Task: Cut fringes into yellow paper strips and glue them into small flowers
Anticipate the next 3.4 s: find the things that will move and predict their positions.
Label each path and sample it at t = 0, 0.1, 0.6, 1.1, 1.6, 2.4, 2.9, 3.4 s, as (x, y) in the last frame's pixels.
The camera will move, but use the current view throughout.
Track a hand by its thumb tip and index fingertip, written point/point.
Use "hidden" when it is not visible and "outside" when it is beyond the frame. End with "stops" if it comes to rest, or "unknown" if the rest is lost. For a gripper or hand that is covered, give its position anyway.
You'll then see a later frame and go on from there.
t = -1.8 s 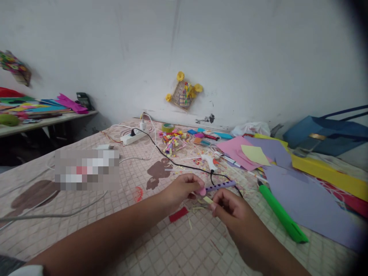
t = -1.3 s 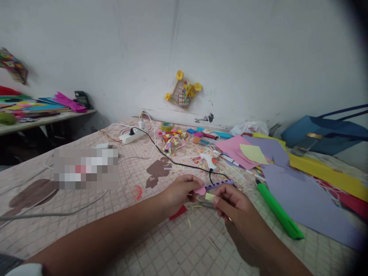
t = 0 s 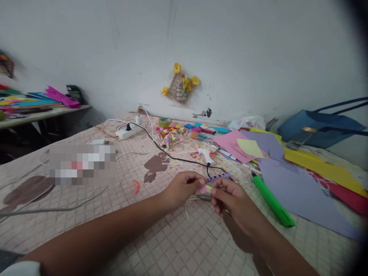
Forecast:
left hand: (209, 182)/(207, 185) (208, 180)/(205, 183) (206, 178)/(200, 181) (203, 177)/(198, 181) (202, 176)/(198, 182) (210, 182)/(205, 184) (205, 181)/(203, 188) (204, 179)/(203, 186)
right hand: (209, 188)/(212, 192) (208, 189)/(210, 191) (203, 191)/(205, 193) (199, 193)/(202, 195) (194, 194)/(199, 198) (198, 188)/(199, 192) (203, 188)/(204, 191) (201, 190)/(202, 192)

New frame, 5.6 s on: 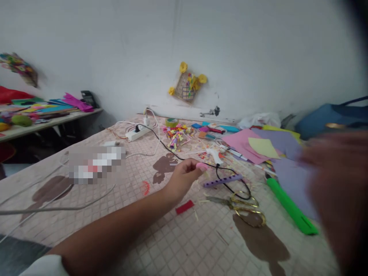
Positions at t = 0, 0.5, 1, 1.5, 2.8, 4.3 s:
left hand: (207, 169)/(203, 171) (202, 164)/(198, 167) (200, 166)/(199, 170) (201, 167)/(200, 170) stops

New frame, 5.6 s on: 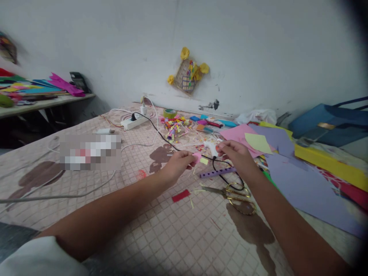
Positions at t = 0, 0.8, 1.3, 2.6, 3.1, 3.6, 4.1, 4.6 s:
pink paper flower with yellow strip: (199, 158) (195, 153) (195, 152) (204, 161) (204, 163) (205, 161) (190, 143) (188, 142)
white hot glue gun: (211, 148) (214, 141) hidden hidden (231, 145) (236, 143) (233, 153) (229, 156)
left hand: (198, 158)/(195, 163) (194, 152)/(191, 157) (195, 150)/(191, 157) (205, 161)/(201, 166) (207, 164)/(202, 169) (205, 160)/(200, 166) (190, 143)/(187, 150) (189, 142)/(187, 148)
right hand: (218, 145)/(216, 147) (216, 141)/(217, 138) unknown

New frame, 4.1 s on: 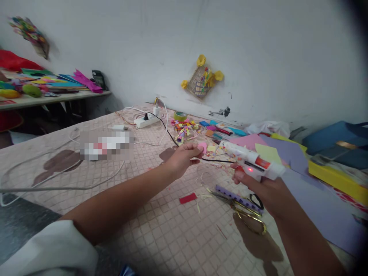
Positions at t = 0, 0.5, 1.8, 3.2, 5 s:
white hot glue gun: (253, 161) (247, 163) (247, 165) (247, 165) (232, 147)
right hand: (235, 171)/(233, 168) (233, 174)/(232, 171) (233, 173)/(234, 180) (233, 175)/(237, 184) (225, 142)/(222, 142)

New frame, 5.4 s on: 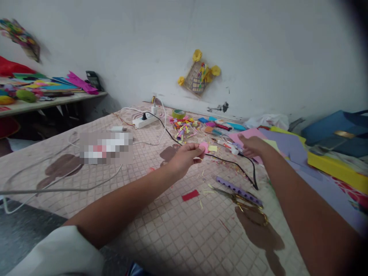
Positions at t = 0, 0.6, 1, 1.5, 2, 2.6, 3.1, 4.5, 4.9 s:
pink paper flower with yellow strip: (205, 148) (216, 161) (217, 165) (217, 165) (216, 166) (218, 167) (219, 168) stops
left hand: (206, 148)/(201, 155) (218, 160)/(212, 166) (220, 165)/(214, 171) (221, 166)/(215, 171) (220, 170)/(213, 174) (221, 170)/(213, 176) (219, 169)/(213, 174) (221, 170)/(211, 177) (221, 171)/(211, 178)

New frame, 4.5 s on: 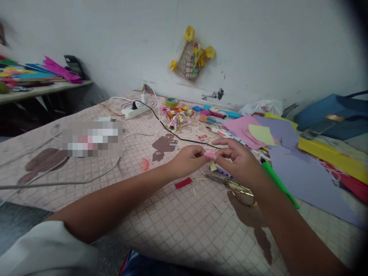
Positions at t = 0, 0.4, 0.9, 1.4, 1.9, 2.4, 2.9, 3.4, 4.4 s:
right hand: (211, 155)/(212, 144) (211, 156)/(211, 145) (212, 154)/(211, 155) (213, 155)/(217, 164) (213, 157)/(219, 165) (212, 157)/(219, 167) (212, 158)/(220, 169) (215, 158)/(221, 171) (218, 161)/(223, 167)

